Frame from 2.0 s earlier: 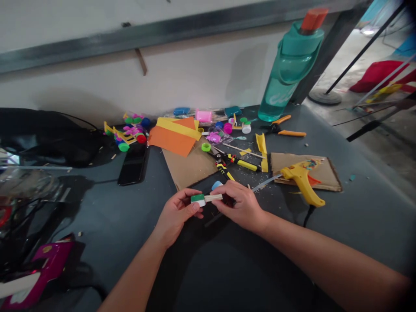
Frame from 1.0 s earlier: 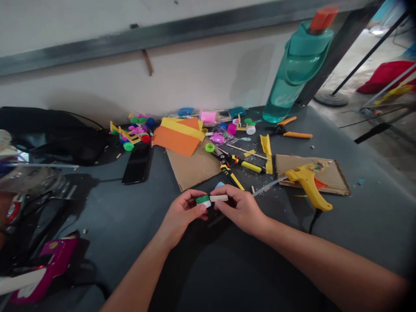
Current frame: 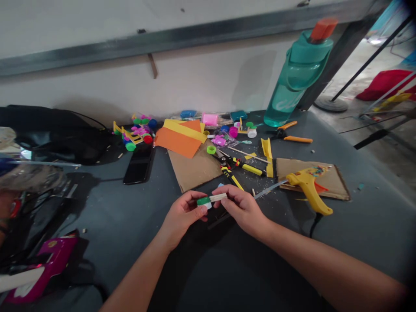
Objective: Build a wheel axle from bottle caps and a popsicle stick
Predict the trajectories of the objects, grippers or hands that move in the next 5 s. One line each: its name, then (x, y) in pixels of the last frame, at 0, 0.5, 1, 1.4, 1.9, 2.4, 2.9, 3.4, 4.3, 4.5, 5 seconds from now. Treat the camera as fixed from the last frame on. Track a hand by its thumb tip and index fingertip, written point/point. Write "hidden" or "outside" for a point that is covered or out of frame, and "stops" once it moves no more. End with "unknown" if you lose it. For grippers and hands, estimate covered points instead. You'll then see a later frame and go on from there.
green and white bottle-cap wheel: (204, 203) (204, 203) (203, 197) (202, 194) (201, 195) (202, 191) (201, 191) (193, 187) (185, 190) stops
short popsicle stick piece: (218, 198) (217, 198) (215, 194) (214, 191) (212, 190) (213, 187) (212, 188) (218, 185) (209, 178) (211, 176) (214, 171)
left hand: (209, 207)/(207, 198) (208, 206)/(206, 197) (208, 201)/(205, 192) (208, 198)/(204, 190) (207, 198)/(204, 190) (207, 195)/(205, 186) (205, 196)/(205, 188) (196, 189)/(197, 183) (189, 192)/(191, 183) stops
right hand: (222, 197)/(214, 196) (222, 195)/(213, 196) (220, 191)/(211, 190) (217, 187)/(209, 186) (216, 188)/(211, 184) (217, 186)/(214, 183) (218, 188)/(215, 185) (222, 186)/(222, 183) (209, 172)/(207, 174) (210, 168)/(209, 168) (213, 163)/(212, 164)

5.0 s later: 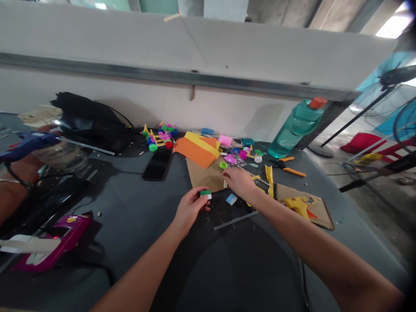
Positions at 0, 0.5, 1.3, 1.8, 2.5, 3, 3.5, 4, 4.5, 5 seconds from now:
green and white bottle-cap wheel: (206, 194) (207, 196) (206, 196) (207, 195) (207, 194) (214, 199) (226, 206) (225, 211) (226, 211) (227, 206)
thin wooden skewer piece: hidden hidden (232, 145) (237, 165) (243, 193) hidden hidden hidden hidden hidden
left hand: (211, 196)/(210, 189) (211, 196)/(210, 191) (211, 196)/(210, 191) (211, 196)/(210, 191) (211, 195)/(210, 190) (215, 199)/(216, 196) (221, 204)/(220, 200) (223, 207)/(226, 219) (225, 207)/(227, 217) (221, 204)/(222, 214)
right hand: (226, 176)/(224, 177) (222, 167)/(226, 180) (238, 145)/(233, 143) (255, 128)/(253, 147) (243, 197)/(246, 210) (235, 207)/(231, 196) (226, 212)/(226, 203) (225, 218)/(223, 205) (225, 216)/(223, 205) (227, 211)/(225, 200)

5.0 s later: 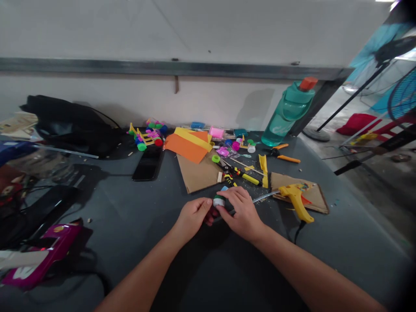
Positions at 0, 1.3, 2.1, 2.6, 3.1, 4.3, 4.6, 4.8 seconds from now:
black smartphone: (148, 164) (159, 162) (159, 161) (157, 170) (157, 170) (159, 166) stops
left hand: (213, 199)/(215, 209) (165, 167)/(144, 156) (165, 164)/(145, 155) unknown

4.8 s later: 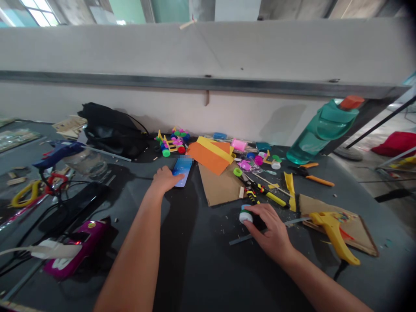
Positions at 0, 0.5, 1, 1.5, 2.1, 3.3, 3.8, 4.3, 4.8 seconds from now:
green and white bottle-cap wheel: (246, 216) (246, 216) (246, 217) (246, 216) (246, 217) (246, 217) (255, 203) (255, 203) (253, 206)
black smartphone: (181, 172) (182, 172) (181, 171) (181, 171) (181, 170) (174, 166) stops
left hand: (183, 175)/(168, 169) (182, 179)/(168, 170) (182, 178)/(167, 170) (186, 173)/(165, 166) (186, 177)/(166, 165) (181, 175)/(157, 158) (233, 186)/(235, 193) (235, 195)/(237, 199) (243, 197)/(244, 203)
right hand: (247, 220)/(245, 209) (247, 219)/(245, 209) (247, 219)/(245, 209) (247, 219)/(244, 209) (247, 220)/(245, 210) (246, 220)/(246, 210) (257, 209)/(257, 197) (257, 207)/(256, 196) (253, 211)/(255, 199)

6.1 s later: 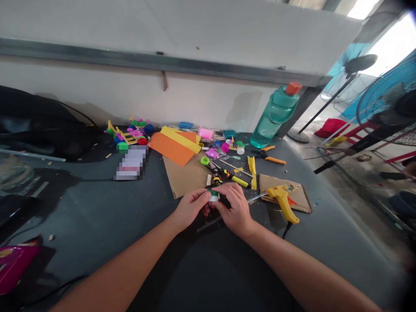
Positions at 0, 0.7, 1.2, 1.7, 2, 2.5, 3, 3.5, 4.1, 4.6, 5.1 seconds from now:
green and white bottle-cap wheel: (213, 196) (191, 179) (197, 183) (192, 199) (191, 203) (188, 197) stops
yellow hot glue gun: (281, 197) (281, 197) (281, 194) (257, 174) (224, 195) (219, 199) stops
left hand: (213, 192)/(211, 205) (197, 180)/(194, 173) (203, 188)/(195, 179) (195, 206)/(193, 196) (196, 210)/(194, 200) (191, 202)/(188, 195) stops
right hand: (212, 201)/(211, 192) (239, 190)/(238, 179) (278, 202)/(289, 199) (253, 181)/(244, 179) (222, 202)/(215, 206) (219, 203)/(212, 215) (217, 202)/(214, 217) (216, 201)/(215, 219) (216, 201)/(215, 219) (215, 202)/(218, 221) (216, 202)/(219, 222)

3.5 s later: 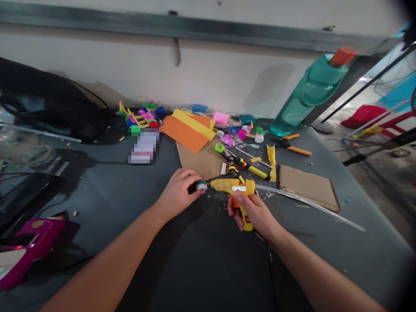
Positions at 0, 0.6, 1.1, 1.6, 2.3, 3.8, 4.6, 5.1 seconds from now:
green and white bottle-cap wheel: (202, 185) (201, 185) (201, 185) (201, 185) (201, 184) (196, 175) (202, 185) (201, 183)
yellow hot glue gun: (236, 189) (236, 189) (236, 190) (237, 190) (237, 190) (321, 181) (313, 186) (308, 190)
left hand: (205, 190)/(204, 181) (205, 190)/(204, 182) (205, 190)/(204, 182) (204, 190)/(204, 182) (205, 190)/(203, 182) (198, 180)/(196, 171) (204, 189)/(204, 181) (205, 188)/(204, 179)
right hand: (233, 191)/(231, 209) (234, 191)/(231, 209) (233, 192)/(234, 211) (233, 192)/(235, 212) (233, 192)/(234, 212) (307, 188)/(312, 182) (264, 176)/(260, 169) (223, 166)/(222, 166)

